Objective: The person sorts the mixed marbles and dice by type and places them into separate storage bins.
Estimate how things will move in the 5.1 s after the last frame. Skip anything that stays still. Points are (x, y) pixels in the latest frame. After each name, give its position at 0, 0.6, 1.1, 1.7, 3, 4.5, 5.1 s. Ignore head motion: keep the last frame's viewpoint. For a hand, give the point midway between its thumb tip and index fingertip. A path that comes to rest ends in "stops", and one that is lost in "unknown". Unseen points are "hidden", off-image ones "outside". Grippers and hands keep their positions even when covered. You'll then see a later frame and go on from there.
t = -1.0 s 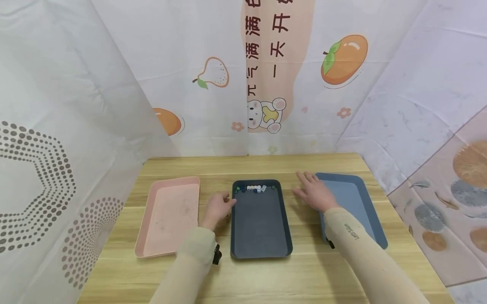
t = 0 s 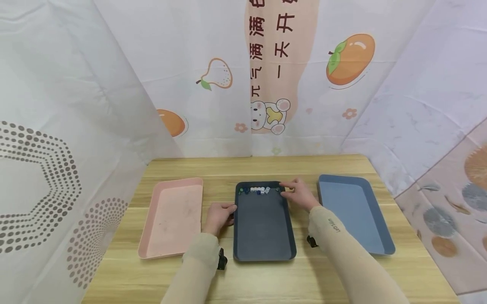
green glass marble: (278, 189) (278, 189) (278, 190) (278, 190) (279, 194) (315, 180) (332, 185)
right hand: (280, 190) (278, 192) (277, 191) (277, 192) (278, 197) (315, 180) (332, 186)

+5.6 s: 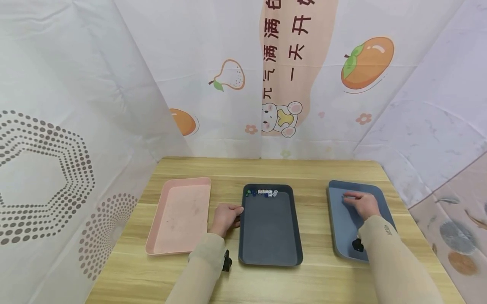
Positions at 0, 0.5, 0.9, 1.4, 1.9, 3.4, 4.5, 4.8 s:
green glass marble: (344, 198) (343, 199) (344, 198) (332, 190) stops
right hand: (345, 197) (344, 201) (346, 199) (359, 194) (346, 179) (283, 179) (265, 195) (264, 197)

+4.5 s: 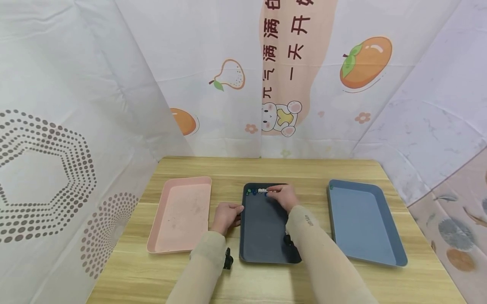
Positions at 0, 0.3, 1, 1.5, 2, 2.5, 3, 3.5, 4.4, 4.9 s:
dark blue glass marble: (266, 194) (266, 195) (264, 196) (260, 198) (260, 201) (263, 197) (278, 187) (301, 184) (331, 185) (344, 189)
right hand: (265, 193) (264, 196) (263, 197) (258, 200) (257, 204) (261, 200) (278, 188) (302, 185) (333, 186) (345, 190)

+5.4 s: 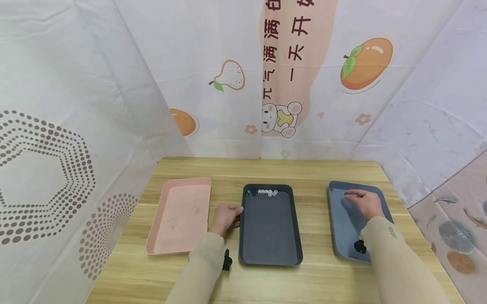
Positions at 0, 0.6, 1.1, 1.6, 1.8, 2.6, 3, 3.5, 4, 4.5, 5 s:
dark blue glass marble: (345, 195) (341, 199) (340, 201) (341, 202) (341, 200) (334, 189) stops
right hand: (346, 195) (343, 202) (342, 205) (342, 205) (342, 204) (349, 199) (351, 193) (325, 188) (301, 195) (291, 206) (292, 211)

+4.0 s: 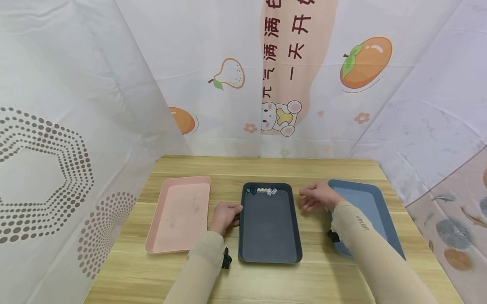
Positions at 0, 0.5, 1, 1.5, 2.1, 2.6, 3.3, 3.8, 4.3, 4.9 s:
left hand: (240, 209) (240, 209) (240, 208) (240, 206) (253, 187) (264, 187) (266, 192) (267, 194) (268, 195) (270, 199)
right hand: (300, 194) (290, 205) (292, 210) stops

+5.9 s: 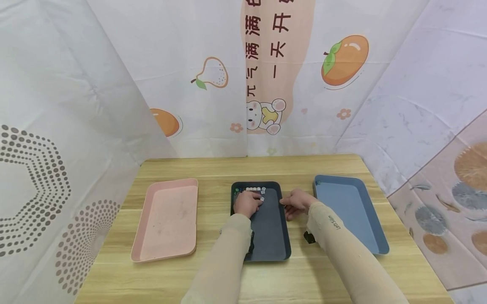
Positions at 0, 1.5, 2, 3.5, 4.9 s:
small white die: (262, 199) (232, 180) (207, 180) (190, 196) (190, 199)
left hand: (261, 201) (231, 181) (205, 181) (188, 199) (183, 199)

